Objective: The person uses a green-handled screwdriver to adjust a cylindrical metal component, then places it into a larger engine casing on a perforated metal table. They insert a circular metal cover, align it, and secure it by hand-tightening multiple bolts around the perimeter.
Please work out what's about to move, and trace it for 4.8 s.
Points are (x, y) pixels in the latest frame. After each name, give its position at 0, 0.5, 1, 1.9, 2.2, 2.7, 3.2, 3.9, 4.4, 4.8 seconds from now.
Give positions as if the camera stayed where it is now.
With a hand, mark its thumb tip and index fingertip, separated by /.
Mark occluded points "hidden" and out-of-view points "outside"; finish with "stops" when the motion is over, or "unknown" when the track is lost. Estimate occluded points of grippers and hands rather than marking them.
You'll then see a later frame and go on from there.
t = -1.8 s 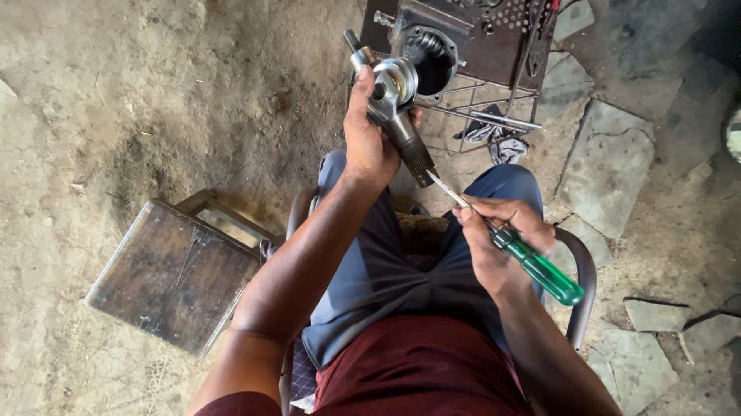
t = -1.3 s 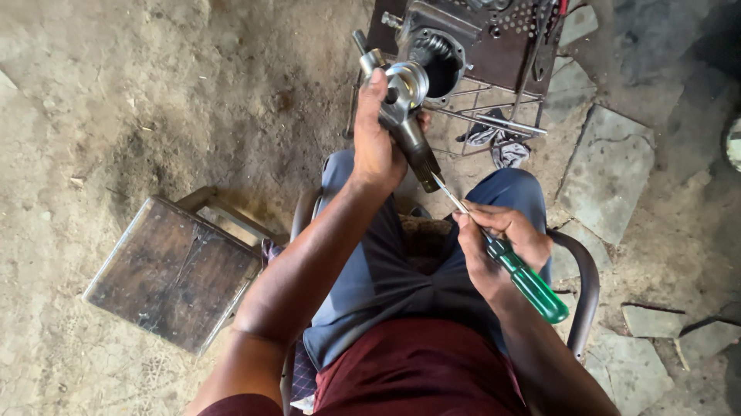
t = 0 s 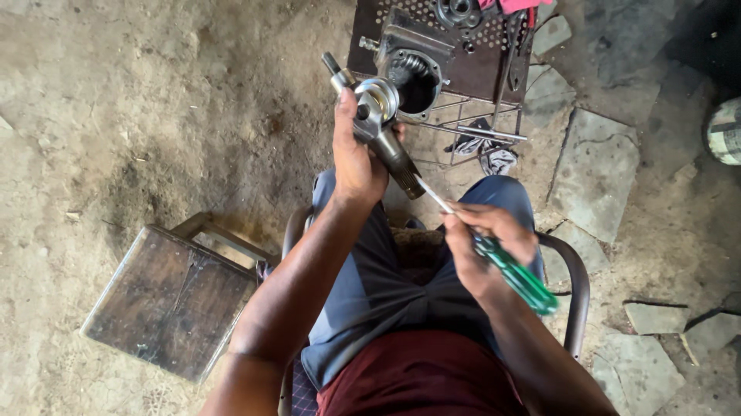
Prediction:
green-handled screwdriver: (487, 246) (481, 232) (504, 237) (470, 249) (464, 246) (483, 249) (469, 244) (457, 232) (488, 227) (480, 221)
splined steel shaft with roller: (372, 125) (380, 123) (376, 124) (373, 126) (364, 125) (356, 127) (355, 123) (361, 123) (362, 128) (369, 125)
left hand: (339, 93)/(371, 92) (349, 89)/(382, 92) (349, 89)/(366, 89) (359, 95)/(360, 95) (346, 92)/(351, 95) (320, 88)/(339, 87) (327, 88)/(338, 90) (344, 96)/(347, 96) (339, 94)/(349, 99) (348, 91)/(356, 93)
right hand: (449, 213)/(459, 213) (443, 202)/(453, 203) (460, 205)/(471, 201) (431, 217)/(444, 211) (423, 213)/(437, 207) (442, 219)/(456, 215) (432, 216)/(444, 212) (420, 205)/(434, 199) (447, 197)/(455, 196) (439, 194)/(448, 192)

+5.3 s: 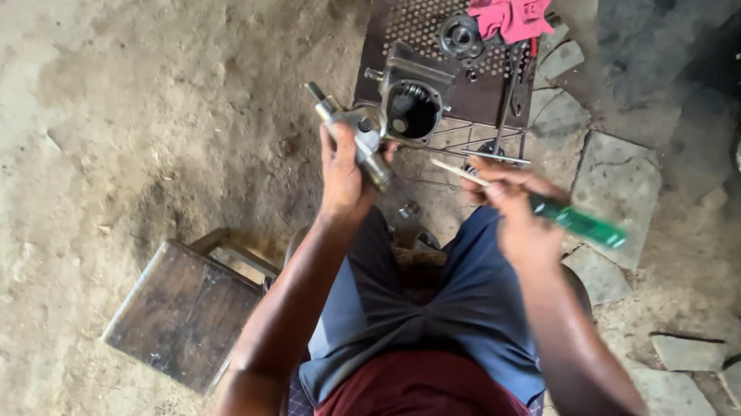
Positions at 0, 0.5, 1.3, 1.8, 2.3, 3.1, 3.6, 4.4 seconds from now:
green-handled screwdriver: (534, 203) (510, 187) (481, 170) (498, 161) (487, 162) (492, 170) (496, 168) (487, 117)
splined steel shaft with roller: (351, 134) (323, 103) (327, 108) (339, 112) (346, 112) (366, 115) (365, 112) (371, 118)
left hand: (338, 122)/(350, 118) (272, 78)/(316, 74) (287, 84)/(330, 72) (293, 89)/(348, 71) (303, 89)/(363, 65) (332, 88)/(376, 81) (321, 88)/(382, 70) (347, 95)/(379, 84)
right hand: (497, 183)/(490, 172) (459, 179)/(472, 168) (421, 159)/(435, 153) (437, 157)/(445, 150) (428, 154)/(441, 148) (434, 157)/(435, 154) (446, 158)/(447, 154) (472, 137)/(479, 139)

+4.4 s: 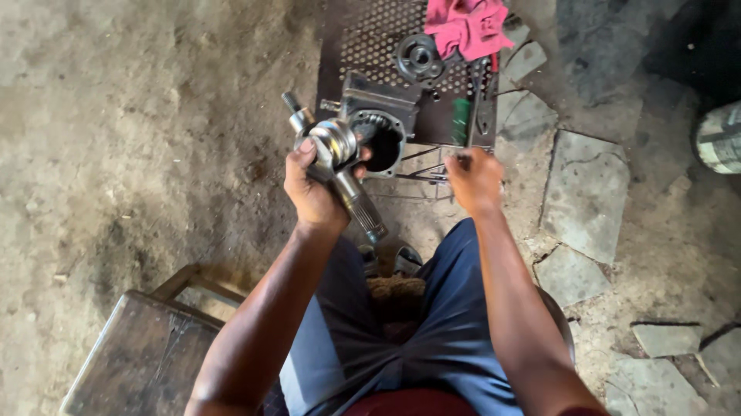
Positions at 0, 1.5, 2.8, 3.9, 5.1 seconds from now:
green-handled screwdriver: (460, 136) (441, 94) stops
splined steel shaft with roller: (333, 164) (392, 151) (372, 142) (365, 146) (358, 163)
left hand: (304, 145)/(339, 125) (416, 173)/(373, 120) (382, 158)/(374, 99) (332, 133)/(333, 124) (335, 147)/(340, 130)
right hand: (446, 159)/(453, 160) (384, 155)/(392, 117) (385, 118)/(373, 118) (360, 136)/(351, 137) (391, 104)/(387, 90)

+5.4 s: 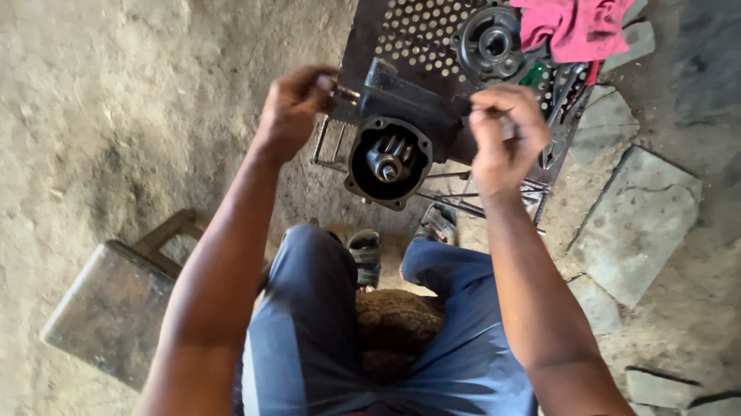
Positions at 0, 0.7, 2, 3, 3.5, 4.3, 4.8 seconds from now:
gearbox input shaft: (345, 94) (350, 96) (350, 100) (357, 120) (350, 93) (346, 95) (353, 99)
left hand: (324, 80)/(338, 76) (345, 75)/(343, 100) (342, 91)/(344, 97) (356, 114)/(344, 113) (348, 92)/(346, 83) (344, 78)/(344, 106) (348, 100)/(356, 90)
right hand: (483, 113)/(481, 101) (462, 103)/(465, 91) (462, 105)/(468, 93) outside (708, 394)/(705, 387) (565, 96)/(559, 103) (563, 95)/(557, 105)

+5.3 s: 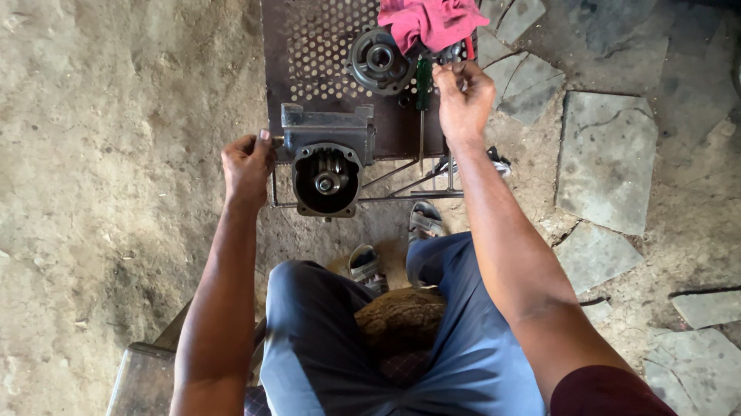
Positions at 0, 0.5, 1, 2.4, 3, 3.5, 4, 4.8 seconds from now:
round metal cover with bolt holes: (381, 60) (381, 60) (381, 60) (342, 108) (329, 130) (324, 139) (325, 138) (270, 137)
left hand: (267, 131)/(274, 146) (270, 135)/(277, 138) (257, 128)/(258, 121) (302, 147)/(293, 111) (283, 137)/(281, 113) (276, 138)/(279, 120) (287, 146)/(278, 112) (234, 141)/(225, 107)
right hand: (440, 68)/(441, 76) (440, 70)/(440, 74) (392, 110)/(397, 84) (387, 96)/(382, 103) (360, 146)/(360, 148) (364, 130)/(354, 113) (365, 135)/(360, 114) (387, 117)/(387, 112)

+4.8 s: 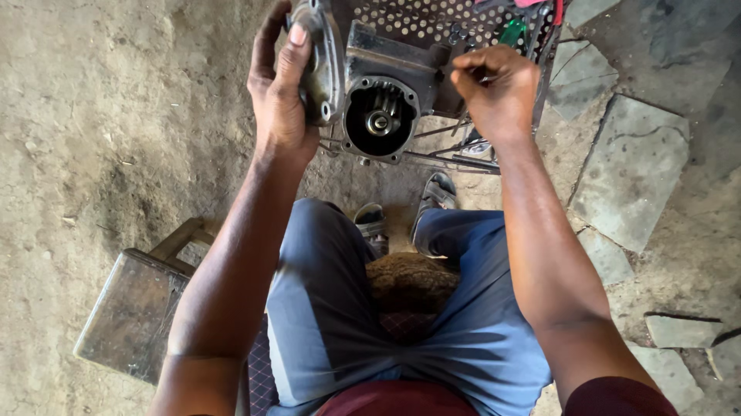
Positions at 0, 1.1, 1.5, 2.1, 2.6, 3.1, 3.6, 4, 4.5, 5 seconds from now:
round metal cover with bolt holes: (317, 60) (326, 65) (326, 66) (328, 67) (329, 68) (341, 76) (385, 126) stops
left hand: (296, 49)/(281, 8) (312, 48)/(290, 11) (311, 47)/(290, 10) (316, 52)/(291, 12) (316, 52)/(294, 12) (340, 68)/(304, 12) (393, 119)/(371, 91) (381, 120)/(370, 97) (379, 120)/(368, 93) (379, 121)/(364, 96)
right hand: (451, 68)/(454, 62) (378, 131)/(378, 117) (380, 131)/(381, 109) (384, 133)/(382, 112) (382, 134)/(381, 114) (392, 106)/(390, 94) (417, 105)/(407, 83) (403, 115)/(399, 86) stops

